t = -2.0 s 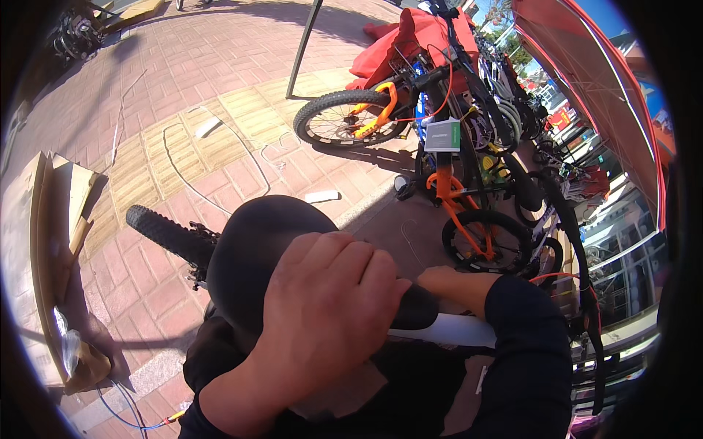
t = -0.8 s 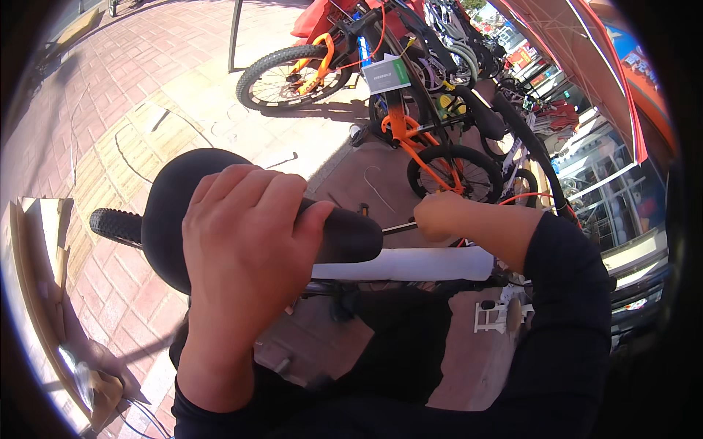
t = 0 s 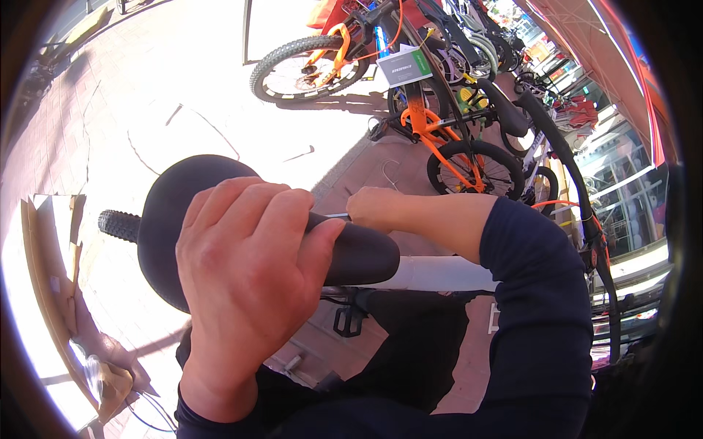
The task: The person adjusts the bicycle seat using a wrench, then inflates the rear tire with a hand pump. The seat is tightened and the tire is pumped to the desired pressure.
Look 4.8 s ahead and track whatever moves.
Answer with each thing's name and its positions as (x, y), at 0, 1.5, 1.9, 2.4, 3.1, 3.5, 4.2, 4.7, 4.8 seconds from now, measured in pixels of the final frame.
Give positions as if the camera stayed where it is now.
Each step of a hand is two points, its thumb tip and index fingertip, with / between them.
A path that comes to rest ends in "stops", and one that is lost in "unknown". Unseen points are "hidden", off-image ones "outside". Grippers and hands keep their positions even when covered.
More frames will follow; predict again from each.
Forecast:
grey-blue mountain bike: (401, 280) (329, 274) (334, 265) (324, 281) (306, 264) (305, 259) (293, 272) (380, 333) (387, 330)
black bicycle saddle: (247, 236) (238, 321) (243, 318) (225, 359) (197, 351) (196, 351) (204, 354) (200, 306) (205, 257)
flat pedal wrench with black grip: (335, 216) (319, 257) (309, 251) (308, 260) (297, 265) (295, 259) (289, 256) (278, 218) hidden
left hand: (317, 225)/(304, 209) (181, 290)/(153, 251) (202, 287)/(149, 242) (384, 410)/(313, 385) (360, 405)/(305, 369) (352, 398)/(303, 374) (365, 403)/(311, 376) (372, 354)/(305, 324) (379, 300)/(314, 275)
right hand: (359, 230)/(366, 222) (343, 271)/(346, 268) (331, 261)/(335, 258) (330, 272)/(338, 271) (315, 272)/(321, 268) (309, 266)/(315, 263) (311, 261)/(315, 259) (316, 235)/(326, 231) (316, 211)/(328, 207)

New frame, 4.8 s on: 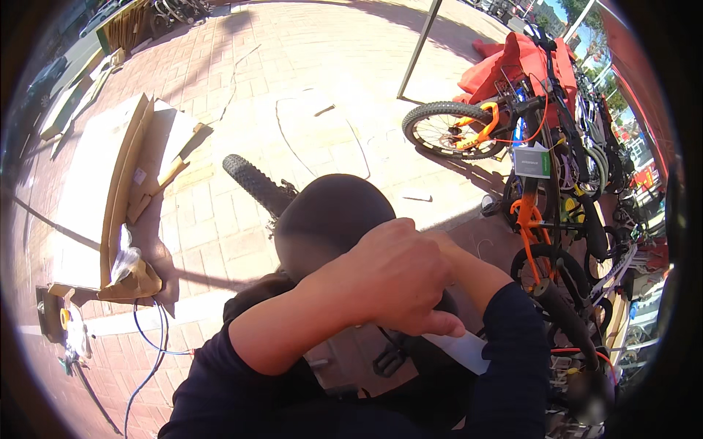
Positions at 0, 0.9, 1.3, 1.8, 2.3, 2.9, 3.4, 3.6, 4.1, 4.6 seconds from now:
grey-blue mountain bike: (445, 346) (419, 238) (416, 232) (406, 276) (401, 276) (407, 279) (416, 284) (406, 281) (412, 277) (411, 277)
black bicycle saddle: (346, 236) (437, 168) (414, 156) (423, 164) hidden hidden (395, 162) (402, 146) (379, 158) (372, 171)
flat pedal wrench with black grip: hidden hidden hidden (329, 328) (315, 308) stops
left hand: (452, 321)/(417, 286) (420, 165)/(401, 127) (422, 178)/(407, 126) (404, 154)/(381, 113) (420, 160)/(385, 112) (426, 156)/(394, 112) (387, 125)/(395, 118) (358, 113)/(368, 107) (335, 136)/(348, 127) (391, 154)/(392, 137)
right hand: (412, 249)/(422, 251) (388, 337)/(391, 337) (349, 344)/(351, 345) (336, 354)/(340, 355) (317, 356)/(322, 359) (310, 348)/(316, 348) (452, 319)/(450, 329) (498, 316)/(502, 300) (506, 303)/(518, 286) (438, 330)/(440, 330)

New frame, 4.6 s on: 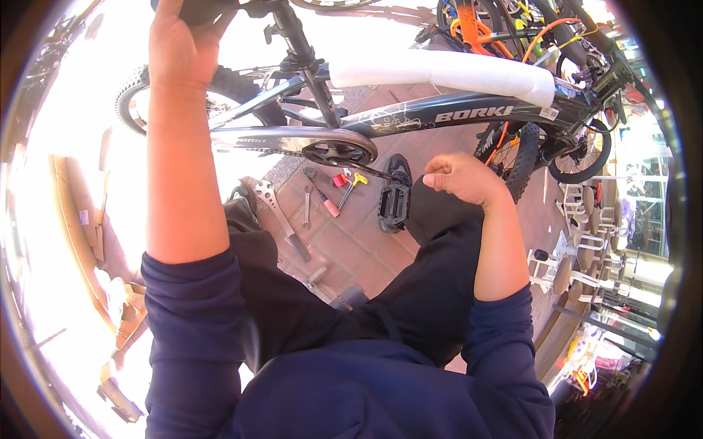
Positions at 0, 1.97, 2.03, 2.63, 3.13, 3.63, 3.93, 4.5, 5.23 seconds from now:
black bicycle saddle: (209, 7) outside stops
silver offset ring wrench: (271, 296) (271, 296) (271, 296) (271, 296) (271, 296) (276, 282) (205, 265) (304, 96) (350, 64)
left hand: outside (129, 308)/(119, 280) (126, 296)/(116, 269) (55, 237)/(48, 230) (253, 307)/(252, 306) (270, 297)/(271, 288) (208, 281)/(208, 285) (240, 60)/(265, 68) (269, 44)/(277, 50)
right hand: (424, 177)/(427, 177) (337, 246)/(330, 202) (335, 245)/(328, 204) (348, 238)/(345, 207) (373, 241)/(366, 222) (382, 261)/(381, 246) (359, 238)/(358, 214) (341, 120)/(354, 118) (398, 92)/(384, 46)

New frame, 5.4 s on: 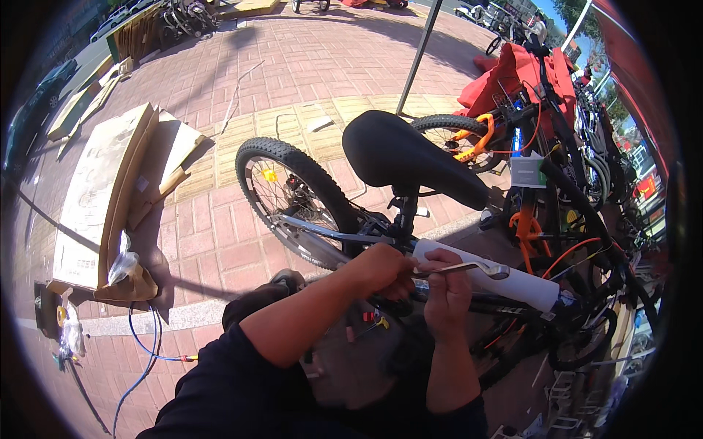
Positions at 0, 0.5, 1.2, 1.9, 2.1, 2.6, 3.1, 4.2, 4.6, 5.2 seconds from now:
silver offset ring wrench: (461, 268) (409, 226) (394, 229) (425, 227) (432, 206) (407, 233) (404, 228) (401, 228) (394, 226) (424, 206)
left hand: (410, 260)/(408, 270) (386, 199)/(391, 202) (394, 190)/(387, 191) (388, 155)/(396, 154) (384, 151)/(393, 152) (392, 156)/(398, 154) stops
right hand: (433, 273)/(436, 256) (415, 261)/(420, 246) (393, 248)/(384, 257) (439, 240)/(445, 261) (456, 217)/(468, 225) (412, 248)/(396, 273) (397, 244)/(387, 261) (402, 246)/(382, 265) (387, 235)/(367, 253) (449, 207)/(475, 216)

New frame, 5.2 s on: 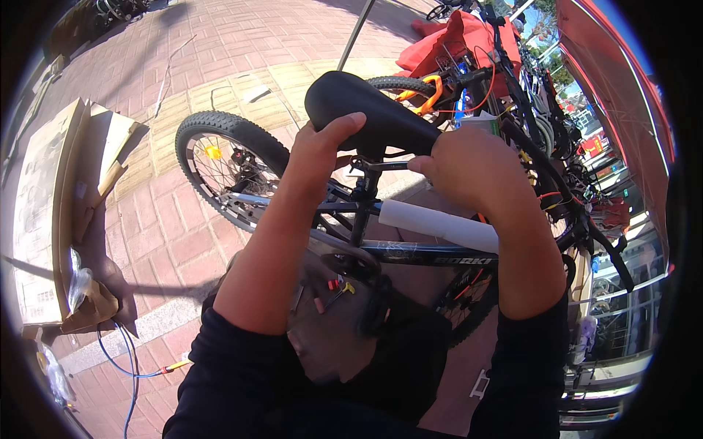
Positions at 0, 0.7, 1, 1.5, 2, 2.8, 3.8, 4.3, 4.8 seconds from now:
silver offset ring wrench: (390, 167) (347, 189) (345, 176) (396, 182) (353, 202) (318, 183) (326, 185) (325, 184) (318, 186)
left hand: (358, 115)/(358, 116) (362, 115)/(361, 115) (363, 113)/(360, 115) (356, 118)/(352, 118) (340, 154)/(341, 150) (333, 104)/(336, 107) (349, 104)/(347, 106) (345, 105)/(346, 106) (333, 104)/(333, 113)
right hand: (419, 166)/(443, 174) (342, 202)/(320, 217) (331, 193)/(308, 204) (415, 190)/(426, 207) (374, 214)/(389, 231) (443, 32)/(436, 53) (417, 81)/(417, 104) (430, 116)/(421, 152) (443, 122)/(449, 130)

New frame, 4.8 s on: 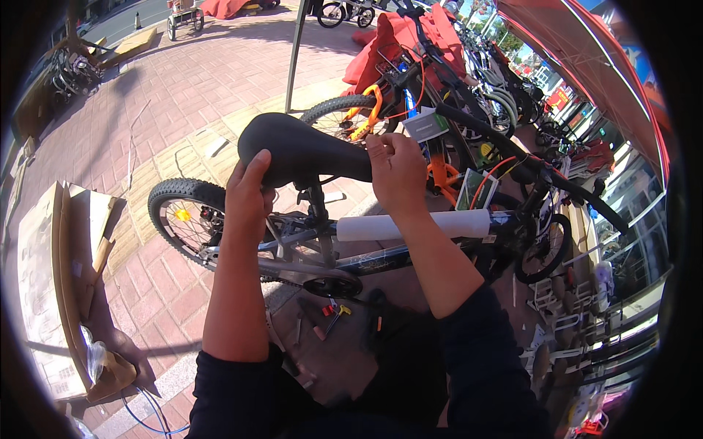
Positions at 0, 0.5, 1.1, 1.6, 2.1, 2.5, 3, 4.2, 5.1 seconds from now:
black bicycle saddle: (302, 151) (308, 151) (312, 149) (314, 148) (317, 150) (320, 151) (325, 151) (336, 147) (340, 137)
silver offset ring wrench: (271, 228) (284, 224) (352, 222) (342, 196) (332, 214) (318, 220) (346, 193) (355, 208) (369, 177)
left hand: (264, 152)/(269, 158) (264, 151)/(274, 163) (274, 150)/(288, 160) (279, 150)/(292, 161) (281, 151)/(295, 164) (282, 151)/(298, 162) (317, 185)/(299, 162) (328, 187)/(312, 161) (331, 183)/(314, 153)
right hand: (371, 136)/(383, 140) (285, 244)/(291, 253) (368, 233)/(376, 235) (365, 202)/(376, 205) (336, 227)/(344, 238) (317, 234)/(316, 247) (360, 199)/(377, 207) (362, 222)/(364, 231) (394, 186)/(400, 181)

